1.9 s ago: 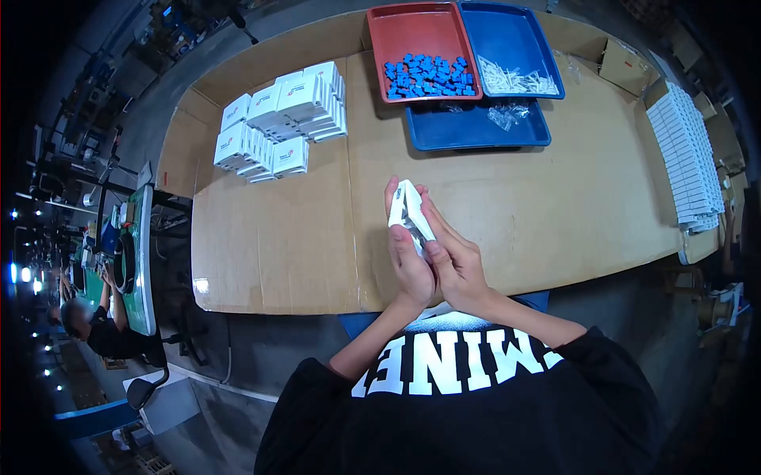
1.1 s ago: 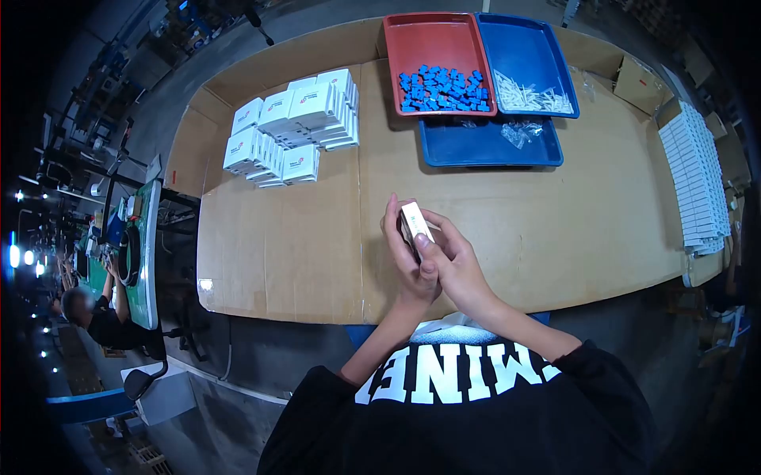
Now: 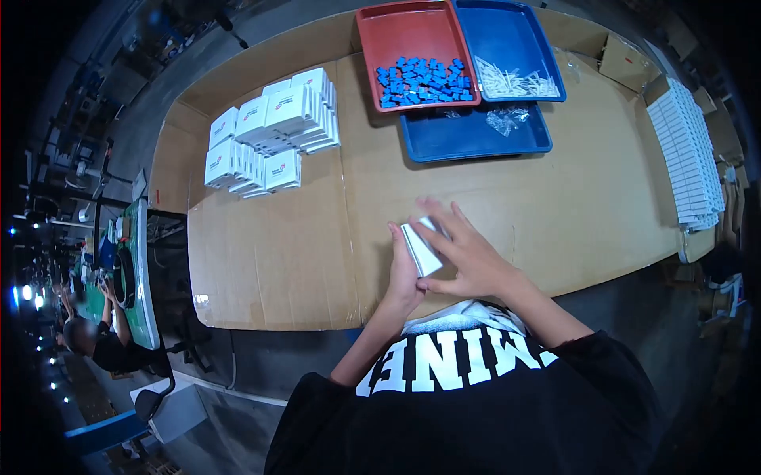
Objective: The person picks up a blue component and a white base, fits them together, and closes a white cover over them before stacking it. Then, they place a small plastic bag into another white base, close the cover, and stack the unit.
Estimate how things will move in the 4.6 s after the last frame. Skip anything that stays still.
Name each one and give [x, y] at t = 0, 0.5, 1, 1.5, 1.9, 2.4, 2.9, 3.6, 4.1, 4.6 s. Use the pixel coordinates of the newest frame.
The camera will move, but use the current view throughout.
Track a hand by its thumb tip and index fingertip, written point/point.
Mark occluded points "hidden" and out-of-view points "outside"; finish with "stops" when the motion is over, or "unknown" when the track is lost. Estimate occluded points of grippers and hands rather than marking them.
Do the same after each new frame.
white square base with moulded interior: [411, 249] [421, 274] [434, 249] [432, 257] [451, 233] stops
white square cover: [426, 246] [434, 271] [487, 214] [497, 249] [487, 219] stops
small clear plastic bag: hidden hidden hidden hidden hidden hidden [452, 120] [446, 223] [437, 222] [436, 227]
left hand: [385, 228]/[421, 215] [407, 244]/[447, 250] [404, 241]/[430, 225] [432, 290]/[405, 247] [449, 256]/[425, 217] [448, 256]/[423, 218] [446, 256]/[422, 220] [453, 230]/[449, 200] [418, 215]/[429, 194] [417, 220]/[422, 214]
right hand: [428, 273]/[422, 210] [425, 299]/[418, 254] [475, 214]/[491, 196] [494, 284]/[499, 269] [488, 246]/[490, 232] [470, 125]/[474, 121] [457, 120]/[459, 126] [471, 224]/[470, 232] [458, 223]/[453, 235] [453, 210]/[439, 224]

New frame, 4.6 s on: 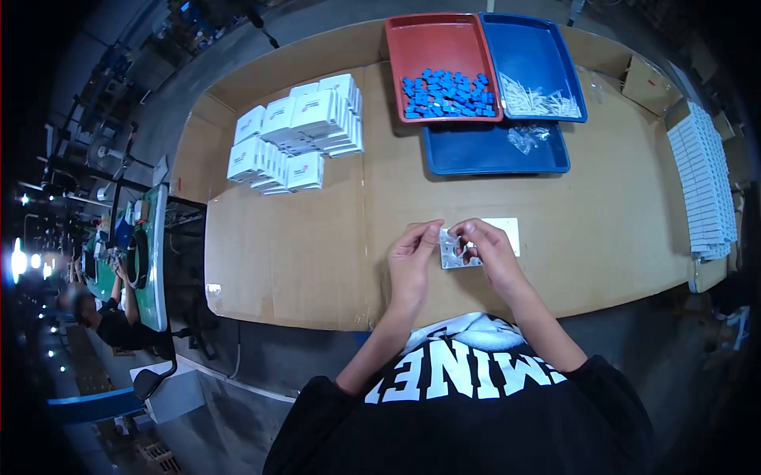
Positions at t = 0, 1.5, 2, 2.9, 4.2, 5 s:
small clear plastic bag: [449, 240] [453, 253] [454, 270] [450, 278] [449, 280] [447, 253]
small white plastic stick: hidden hidden hidden hidden [549, 93] [524, 183]
left hand: [431, 231]/[437, 226] [453, 253]/[459, 250] [450, 251]/[470, 254] [443, 257]/[469, 269] [444, 264]/[470, 272] [430, 238]/[457, 235]
right hand: [467, 225]/[453, 237] [454, 258]/[454, 251] [454, 266]/[459, 283] [544, 130]/[543, 127] [548, 93]/[550, 90] [527, 182]/[524, 177]

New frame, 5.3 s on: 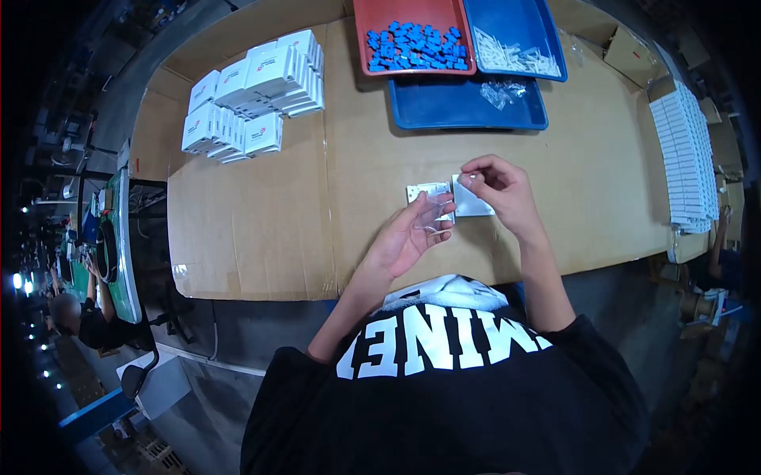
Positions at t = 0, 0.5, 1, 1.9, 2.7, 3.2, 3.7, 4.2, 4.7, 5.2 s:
small clear plastic bag: [430, 213] [433, 218] [432, 219] [432, 221] [419, 237] [419, 223] [429, 222] stops
small white plastic stick: [465, 177] [436, 204] hidden hidden hidden hidden hidden hidden hidden hidden
small white plastic stick: hidden hidden hidden hidden [516, 59] [505, 102] [439, 201] hidden hidden hidden
left hand: [418, 194]/[447, 198] [421, 198]/[447, 203] [425, 201]/[445, 205] [425, 204]/[446, 206] [409, 223]/[436, 224] [403, 213]/[428, 209] [415, 206]/[443, 208] [418, 211]/[442, 218] [419, 208]/[443, 213] [421, 212]/[440, 212]
right hand: [466, 180]/[464, 175] [446, 204]/[441, 203] [434, 203]/[434, 212] [466, 169]/[456, 167] [509, 61]/[513, 63] [510, 104]/[509, 99] [448, 199]/[444, 192] [437, 225]/[435, 226] [437, 211]/[430, 215] [429, 213]/[429, 223]

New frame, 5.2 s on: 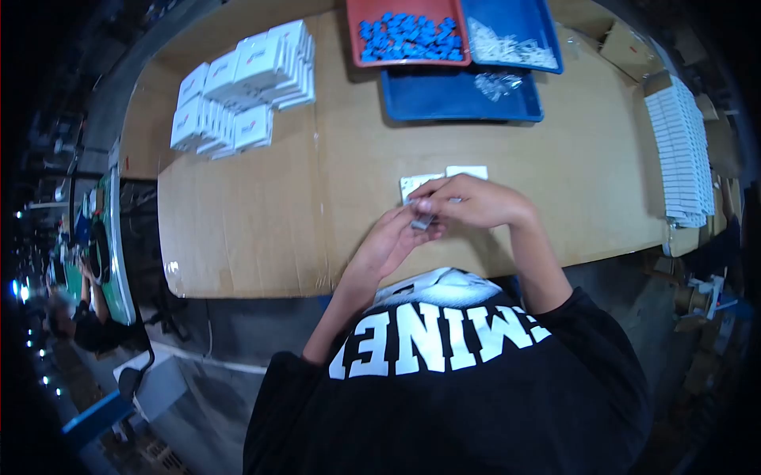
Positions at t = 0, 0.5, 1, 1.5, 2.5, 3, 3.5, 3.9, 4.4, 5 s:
small clear plastic bag: [422, 216] [421, 225] [421, 230] [421, 229] [422, 233] [417, 199] [420, 207] [424, 207] [428, 209] [425, 215]
small white plastic stick: hidden hidden hidden hidden [535, 62] [452, 165] [423, 196] hidden hidden hidden
left hand: [415, 205]/[434, 204] [408, 211]/[433, 219] [411, 218]/[436, 221] [412, 217]/[436, 219] [412, 219]/[437, 225] [401, 186]/[430, 188] [408, 192]/[433, 197] [413, 192]/[436, 197] [414, 194]/[437, 196] [419, 199]/[438, 193]
right hand: [423, 206]/[423, 216] [486, 115]/[480, 114] [523, 50]/[522, 48] [523, 52]/[523, 49] [543, 63]/[536, 61] [457, 164]/[455, 157] [434, 201]/[429, 192] [439, 193]/[432, 199] [430, 198]/[421, 207] [427, 202]/[418, 210]

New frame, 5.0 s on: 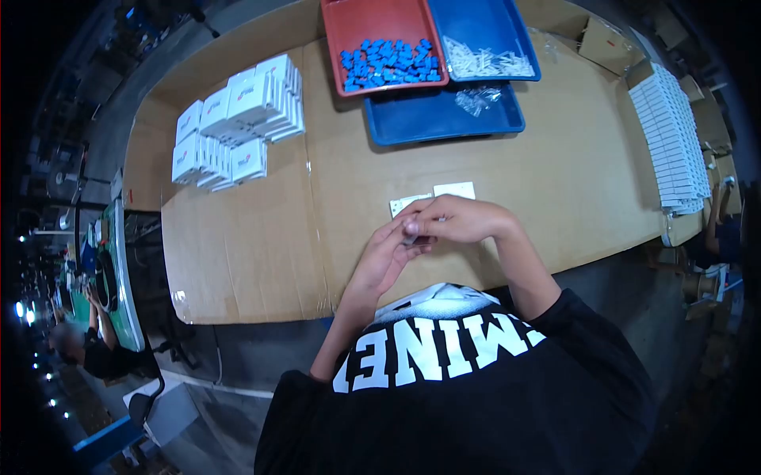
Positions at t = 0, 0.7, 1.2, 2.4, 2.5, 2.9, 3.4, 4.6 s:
small white plastic stick: hidden hidden [492, 63] [435, 191] [423, 204] hidden hidden hidden
left hand: [406, 220]/[425, 213] [417, 237]/[431, 227] [405, 231]/[428, 232] [394, 212]/[420, 214] [399, 212]/[424, 215] [401, 217]/[424, 223] [402, 216]/[424, 223] [397, 228]/[414, 220]
right hand: [412, 222]/[406, 231] [507, 74]/[504, 69] [499, 70]/[494, 65] [436, 197]/[434, 189] [430, 206]/[428, 197] [424, 222]/[417, 221] [420, 228]/[415, 230] [486, 58]/[484, 49]

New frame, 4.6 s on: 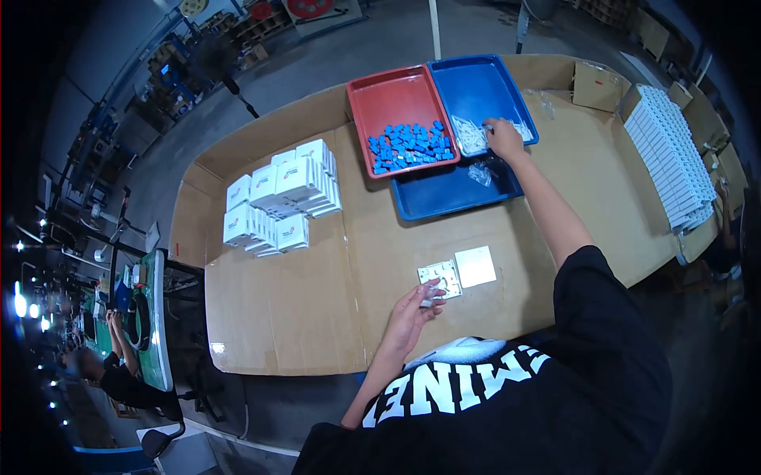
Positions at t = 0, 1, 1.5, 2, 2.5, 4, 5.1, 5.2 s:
small clear plastic bag: [429, 294] [399, 275] [424, 279] [426, 284] [427, 281] [420, 272] [424, 284] [425, 284]
small white plastic stick: [486, 128] [464, 154] [429, 261] [423, 274] hidden hidden hidden hidden
left hand: [423, 289]/[437, 282] [380, 270]/[399, 257] [406, 269]/[432, 267] [412, 274]/[433, 275] [412, 278]/[434, 270] [406, 276]/[408, 269] [426, 281]/[428, 277] [428, 282]/[430, 278]
right hand: [489, 131]/[487, 123] [472, 156]/[470, 152] [440, 253]/[438, 249] [433, 276]/[429, 274] [438, 269]/[440, 266] [435, 266]/[436, 264] [438, 280]/[435, 278] [439, 281]/[436, 280]

